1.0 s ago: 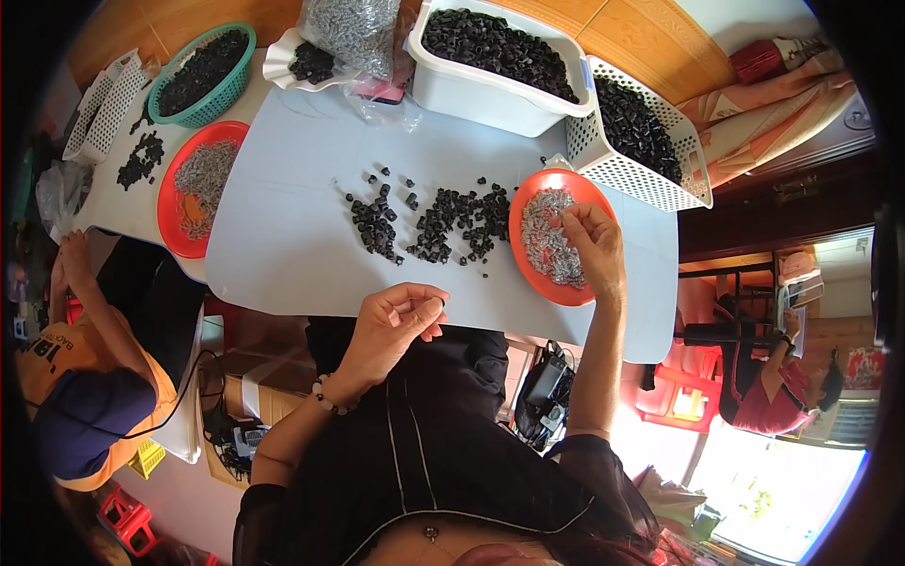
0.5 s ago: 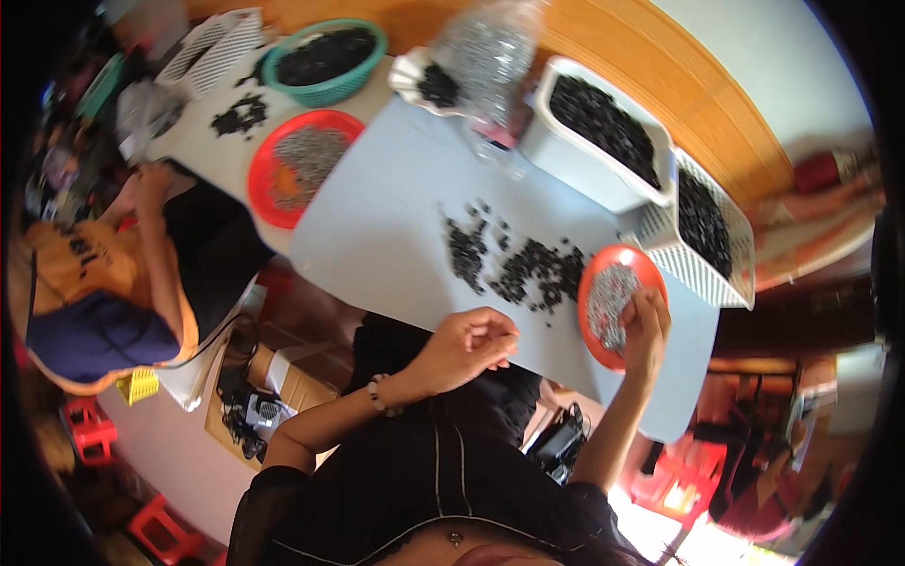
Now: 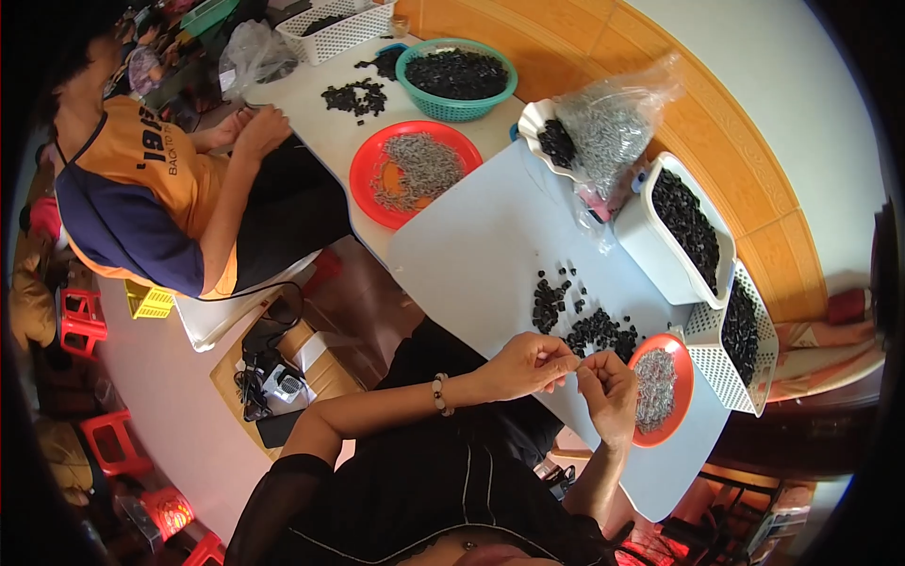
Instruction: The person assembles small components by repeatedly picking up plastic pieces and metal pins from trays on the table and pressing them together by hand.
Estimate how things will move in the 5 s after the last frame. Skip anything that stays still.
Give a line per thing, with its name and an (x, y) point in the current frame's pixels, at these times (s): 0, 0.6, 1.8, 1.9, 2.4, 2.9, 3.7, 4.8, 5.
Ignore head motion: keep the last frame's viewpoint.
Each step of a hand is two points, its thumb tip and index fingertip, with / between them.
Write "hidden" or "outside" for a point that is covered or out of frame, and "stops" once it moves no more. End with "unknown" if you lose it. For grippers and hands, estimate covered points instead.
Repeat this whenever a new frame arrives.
small black plastic piece: hidden hidden hidden hidden hidden hidden (567, 395) (556, 389) (555, 379)
small metal pin: (580, 362) (574, 369) (581, 389) (583, 390) hidden hidden hidden hidden hidden
left hand: (576, 363)/(572, 368) (571, 368)/(563, 387) (578, 387)/(571, 399) (578, 388)/(572, 401) (577, 381)/(573, 402) (574, 381)/(575, 400) (573, 383)/(565, 401) (553, 387)/(557, 395) (552, 378)/(554, 378)
right hand: (582, 369)/(582, 371) (577, 378)/(580, 374) (657, 385)/(659, 384) (664, 386)/(671, 378) (667, 381)/(669, 372) (587, 387)/(591, 385) (575, 405)/(581, 401) (571, 390)/(576, 381) (598, 327)/(599, 323)

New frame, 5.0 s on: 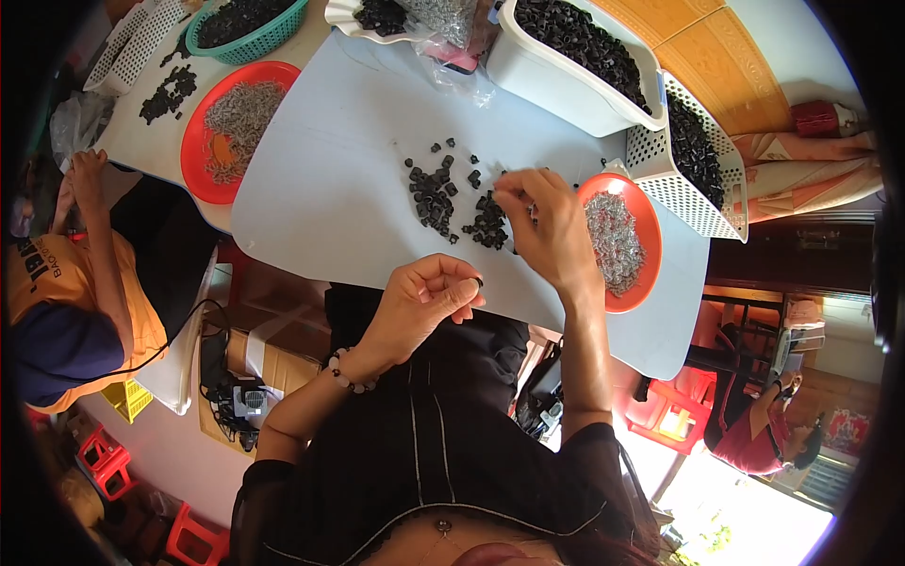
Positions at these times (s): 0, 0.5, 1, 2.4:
small black plastic piece: (478, 282) (475, 282) (478, 282) (502, 325)
small black plastic piece: hidden hidden (497, 240) (509, 325)
left hand: (472, 284)/(478, 279) (470, 282)/(473, 279) (472, 282)/(475, 277) (494, 325)/(493, 314)
right hand: (508, 198)/(507, 192) (484, 163)/(488, 158) (503, 243)/(506, 228) (505, 335)/(513, 314)

